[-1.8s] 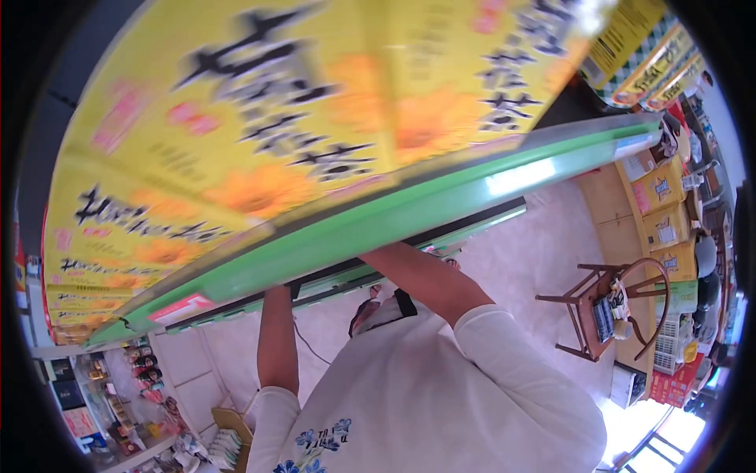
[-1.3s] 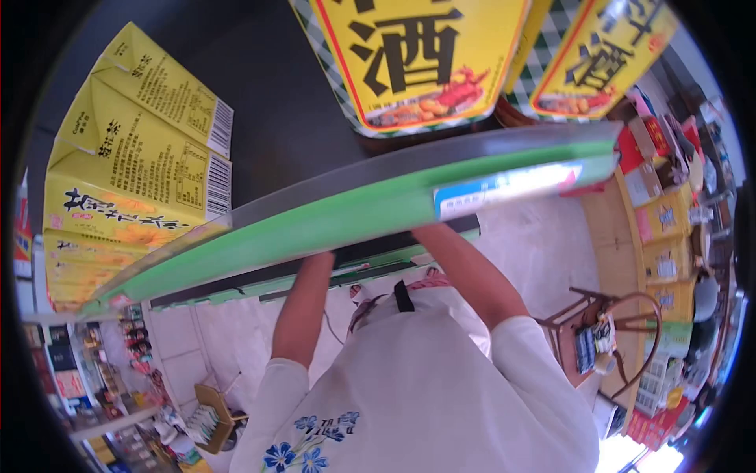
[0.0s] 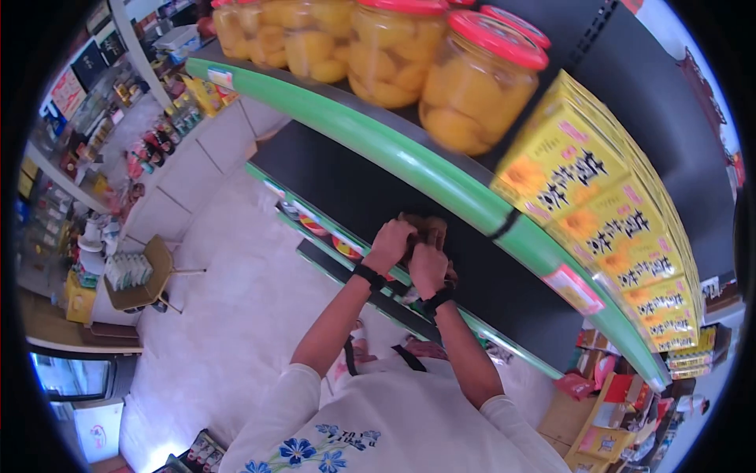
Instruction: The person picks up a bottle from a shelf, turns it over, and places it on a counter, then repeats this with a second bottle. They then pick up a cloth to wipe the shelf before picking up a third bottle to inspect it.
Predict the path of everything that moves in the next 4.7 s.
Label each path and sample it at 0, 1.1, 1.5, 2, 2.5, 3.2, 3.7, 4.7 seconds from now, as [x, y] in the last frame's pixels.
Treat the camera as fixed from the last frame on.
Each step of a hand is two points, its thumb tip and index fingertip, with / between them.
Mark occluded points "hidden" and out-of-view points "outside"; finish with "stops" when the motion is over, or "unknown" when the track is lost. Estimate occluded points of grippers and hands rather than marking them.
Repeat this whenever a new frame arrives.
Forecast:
brown cloth: [425, 234] [402, 215] [310, 163] [247, 144] [191, 163] [164, 125] [162, 53] [174, 53]
left hand: [410, 239]/[417, 236] [375, 204]/[377, 206] [276, 163]/[282, 158] [223, 140]/[223, 133] [171, 150]/[188, 151] [148, 114]/[149, 114] [148, 93]/[152, 93] [175, 103]/[177, 103]
right hand: [417, 252]/[422, 250] [374, 222]/[378, 220] [283, 167]/[285, 168] [229, 132]/[230, 127] [173, 126]/[173, 124] [152, 116]/[155, 110] [156, 39]/[160, 36] [182, 99]/[181, 93]

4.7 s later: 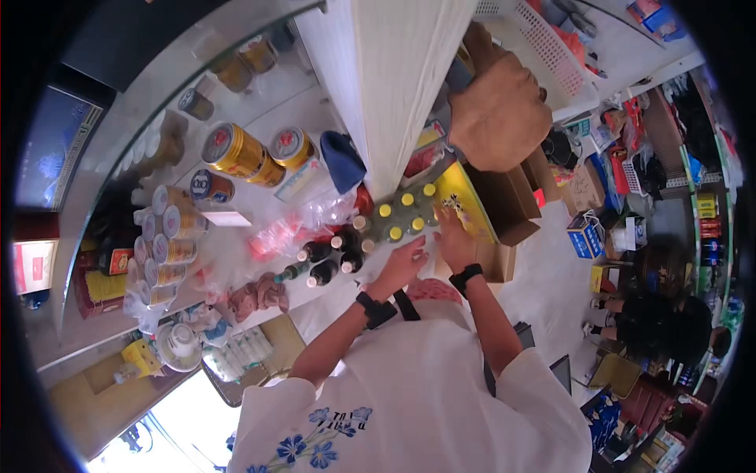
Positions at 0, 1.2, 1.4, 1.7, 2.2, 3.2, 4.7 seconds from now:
clear bottle with yellow cap: [435, 225] [457, 269] [465, 308] [455, 382] [429, 459] outside outside
left hand: [428, 256]/[424, 238] [460, 281]/[460, 252] [461, 321]/[471, 293] [443, 394]/[465, 377] [413, 466]/[433, 463] outside outside
right hand: [438, 230]/[439, 208] [467, 279]/[471, 273] [473, 321]/[488, 308] [459, 398]/[487, 389] outside/[440, 470] outside outside

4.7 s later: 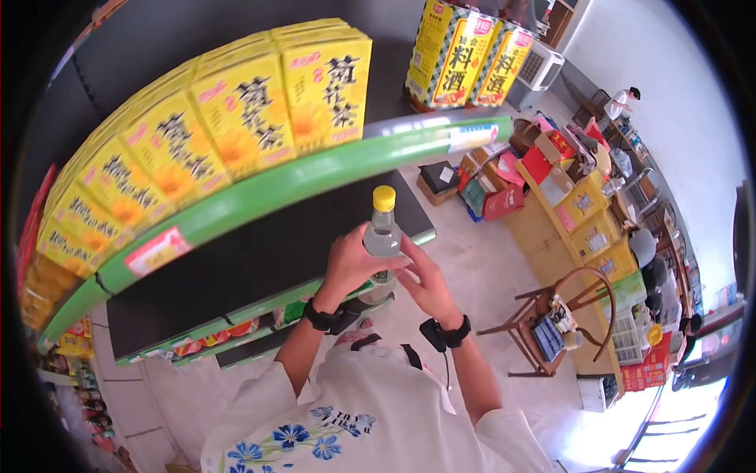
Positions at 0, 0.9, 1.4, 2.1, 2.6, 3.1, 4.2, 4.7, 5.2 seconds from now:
clear bottle with yellow cap: [382, 242] [394, 200] [394, 205] hidden hidden hidden [404, 178] hidden hidden
left hand: [404, 262]/[388, 233] [391, 200]/[377, 189] [400, 219]/[378, 202] [399, 195]/[383, 186] [405, 196]/[389, 188] [398, 204]/[386, 197] [341, 407]/[347, 409] [382, 427]/[385, 428] [280, 451]/[285, 448]
right hand: [395, 272]/[402, 236] [391, 210]/[381, 197] [404, 225]/[385, 199] [394, 201]/[383, 192] [404, 205]/[389, 193] [402, 204]/[386, 194] [379, 330]/[376, 327] [321, 346]/[324, 342] [264, 382]/[267, 379]

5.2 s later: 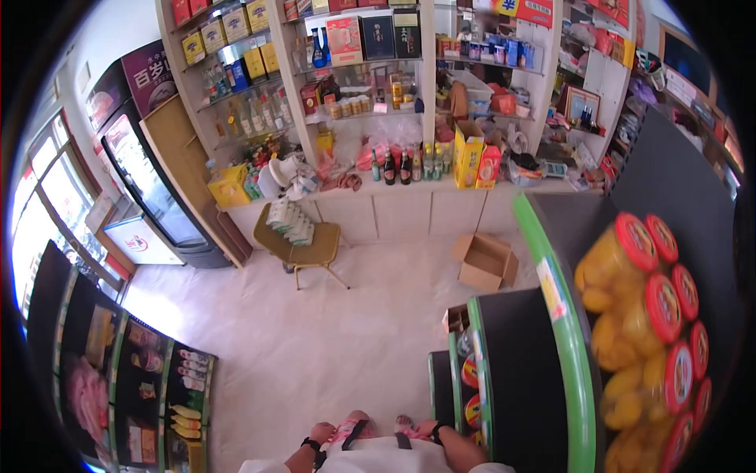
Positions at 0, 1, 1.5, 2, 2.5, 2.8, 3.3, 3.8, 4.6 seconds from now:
left hand: [337, 429]/[338, 432] [366, 271]/[367, 275] [384, 229]/[386, 231] [450, 161]/[446, 154] unknown
right hand: [411, 436]/[413, 436] [420, 279]/[421, 285] [443, 209]/[444, 210] [447, 150]/[449, 147] [445, 147]/[447, 140] [445, 149]/[445, 145] [445, 151]/[444, 151] [450, 146]/[451, 147] [461, 142]/[460, 138]

